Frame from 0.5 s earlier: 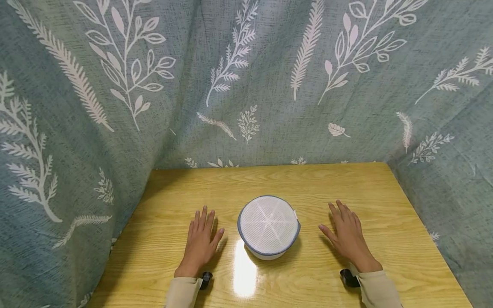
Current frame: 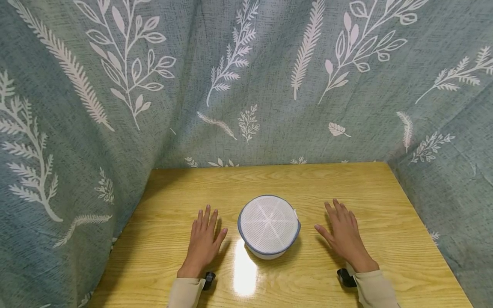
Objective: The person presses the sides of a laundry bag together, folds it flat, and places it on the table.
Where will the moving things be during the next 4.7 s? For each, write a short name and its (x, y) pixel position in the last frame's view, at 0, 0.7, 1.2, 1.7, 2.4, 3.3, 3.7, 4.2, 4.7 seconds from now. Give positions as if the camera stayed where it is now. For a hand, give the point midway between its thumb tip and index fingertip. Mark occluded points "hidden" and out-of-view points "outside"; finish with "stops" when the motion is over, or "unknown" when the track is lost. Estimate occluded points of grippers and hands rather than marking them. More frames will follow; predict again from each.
right hand: (313, 213) (305, 210) (298, 211) (292, 213) (289, 214) (286, 216) stops

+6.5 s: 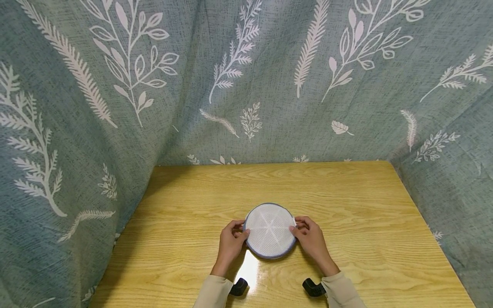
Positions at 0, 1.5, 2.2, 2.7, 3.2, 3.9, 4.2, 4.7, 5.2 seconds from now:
left hand: (242, 225) (263, 242) stops
right hand: (285, 223) (266, 241) (266, 240) unknown

